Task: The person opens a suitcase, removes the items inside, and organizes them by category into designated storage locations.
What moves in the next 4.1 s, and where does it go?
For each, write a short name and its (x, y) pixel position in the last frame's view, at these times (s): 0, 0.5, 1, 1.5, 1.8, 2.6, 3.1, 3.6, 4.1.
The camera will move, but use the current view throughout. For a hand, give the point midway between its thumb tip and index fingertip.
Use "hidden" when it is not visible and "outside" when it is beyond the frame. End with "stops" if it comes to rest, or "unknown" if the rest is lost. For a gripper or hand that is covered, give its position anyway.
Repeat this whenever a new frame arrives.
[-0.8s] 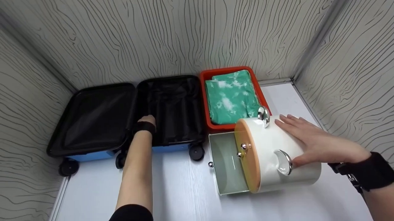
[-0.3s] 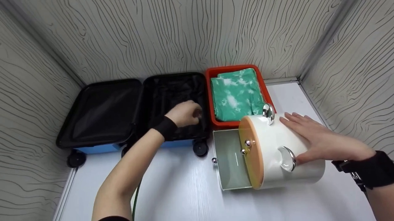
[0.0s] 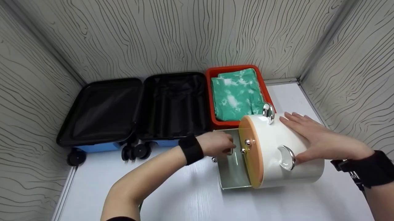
translucent green organizer drawer: (233, 161) (233, 161) (233, 161) (233, 161) (233, 161) (233, 159) (239, 157) (244, 158) (245, 159)
small nail polish bottle: (230, 151) (231, 155) (231, 159) (232, 164) (232, 164) (232, 164) (232, 164) hidden hidden
left hand: (232, 157) (235, 169) (236, 170) (232, 158) (215, 159) (223, 166) (234, 164) (243, 163) (245, 163)

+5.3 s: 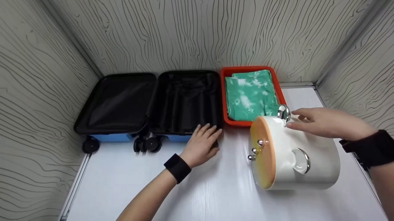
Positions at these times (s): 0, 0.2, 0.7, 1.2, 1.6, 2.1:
white cosmetic organizer box: (294, 152) (294, 152) (295, 152) (311, 156) (319, 152) (328, 130)
translucent green organizer drawer: (254, 160) (254, 160) (254, 160) (272, 168) (294, 169) (314, 157)
left hand: (225, 145) (209, 139) (186, 138) stops
right hand: (293, 124) (290, 123) (291, 125) (309, 128) (324, 125) (334, 110)

